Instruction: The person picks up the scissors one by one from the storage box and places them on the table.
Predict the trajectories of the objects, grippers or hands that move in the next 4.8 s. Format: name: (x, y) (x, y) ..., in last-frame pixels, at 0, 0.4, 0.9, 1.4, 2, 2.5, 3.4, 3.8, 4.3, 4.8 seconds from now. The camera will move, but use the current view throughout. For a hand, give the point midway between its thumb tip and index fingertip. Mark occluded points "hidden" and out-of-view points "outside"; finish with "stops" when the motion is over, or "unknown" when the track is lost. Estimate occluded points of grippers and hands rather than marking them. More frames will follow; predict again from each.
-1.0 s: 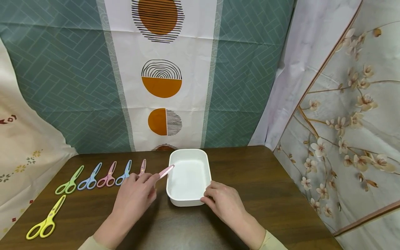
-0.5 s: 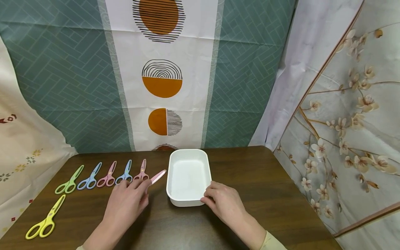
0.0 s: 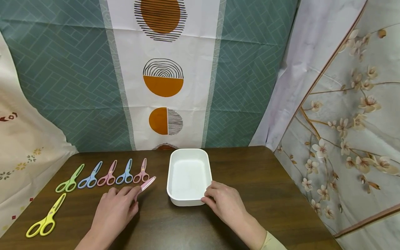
pink scissors: (145, 185) (138, 189) (129, 192) (125, 196) (123, 197) (123, 197) (113, 198) (113, 198) (111, 198) (107, 199)
left hand: (136, 195) (128, 200) (120, 204) (116, 208) (115, 209) (119, 212) (109, 220) (110, 220) (105, 217) (100, 218)

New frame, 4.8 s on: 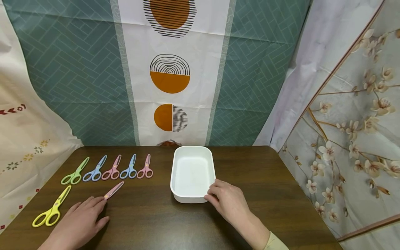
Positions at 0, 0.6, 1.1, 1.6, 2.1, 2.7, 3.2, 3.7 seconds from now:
pink scissors: (111, 193) (102, 194) (97, 195) (93, 194) (89, 194) (86, 195) stops
left hand: (104, 211) (100, 215) (96, 218) (92, 216) (89, 215) (85, 216) stops

